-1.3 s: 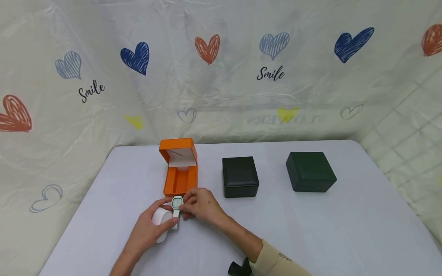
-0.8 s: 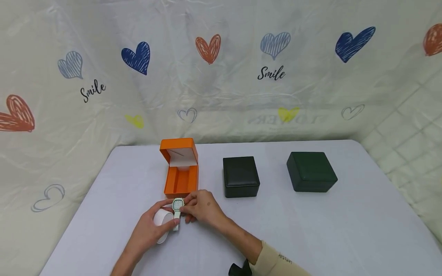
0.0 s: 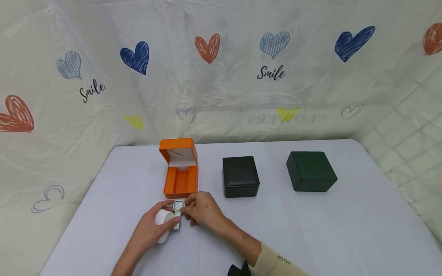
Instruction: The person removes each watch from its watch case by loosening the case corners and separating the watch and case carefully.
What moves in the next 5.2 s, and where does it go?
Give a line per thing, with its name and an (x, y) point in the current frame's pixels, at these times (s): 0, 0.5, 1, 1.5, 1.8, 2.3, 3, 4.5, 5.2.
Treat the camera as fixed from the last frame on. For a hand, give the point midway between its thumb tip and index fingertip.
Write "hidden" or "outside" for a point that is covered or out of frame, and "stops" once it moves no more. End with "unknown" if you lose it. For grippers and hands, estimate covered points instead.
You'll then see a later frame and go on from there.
white watch cushion: (164, 225) (164, 225) (159, 216) (164, 207) (167, 199) (174, 195) (176, 190) (178, 177) (179, 177)
left hand: (183, 210) (183, 210) (175, 199) (167, 191) (170, 186) (177, 182) (177, 181) (180, 179) (180, 177)
right hand: (187, 211) (187, 212) (189, 209) (187, 202) (184, 195) (187, 194) (189, 189) (189, 181) (190, 180)

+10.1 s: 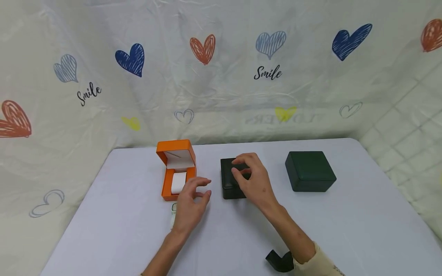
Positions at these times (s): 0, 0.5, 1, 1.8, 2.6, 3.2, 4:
left hand: (217, 187) (223, 188) (227, 187) (227, 185) (230, 183) (232, 182) (233, 181)
right hand: (237, 167) (251, 169) (259, 172) (254, 177) (255, 180) (254, 180) (252, 178)

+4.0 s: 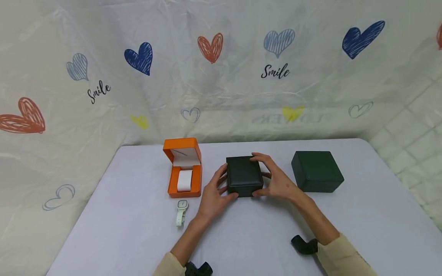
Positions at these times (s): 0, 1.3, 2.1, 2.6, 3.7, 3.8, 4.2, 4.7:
black watch box: (244, 177) (244, 176) (244, 176) (244, 175) (244, 170) stops
right hand: (258, 177) (261, 170) (261, 164) (261, 161) (261, 151) stops

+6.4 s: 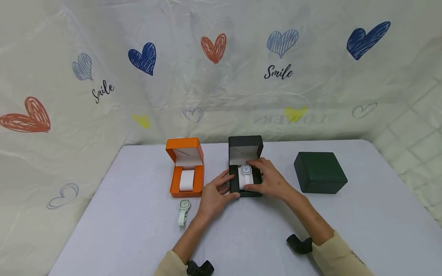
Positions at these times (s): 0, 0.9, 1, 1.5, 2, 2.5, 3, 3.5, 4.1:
left hand: (243, 185) (242, 185) (242, 185) (242, 185) (243, 184) (237, 179) (241, 172) (245, 171) (245, 171)

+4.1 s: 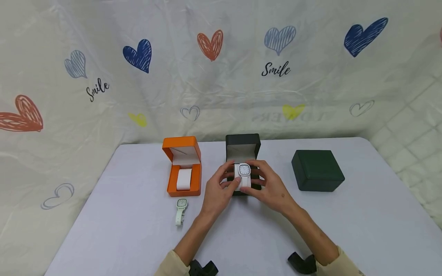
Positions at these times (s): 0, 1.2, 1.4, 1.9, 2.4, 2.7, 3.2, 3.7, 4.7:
white wristwatch: (244, 173) (245, 176) (245, 176) (246, 177) (246, 178) (247, 178) (247, 179) (248, 179) (254, 181)
white watch cushion: (241, 176) (241, 179) (241, 179) (241, 180) (241, 181) (241, 182) (242, 184) (242, 185) (234, 187)
left hand: (243, 170) (246, 173) (246, 174) (246, 174) (246, 175) (245, 175) (245, 175) (246, 176) (238, 178)
right hand: (249, 177) (250, 180) (250, 180) (251, 180) (251, 182) (252, 182) (253, 183) (254, 180) (262, 178)

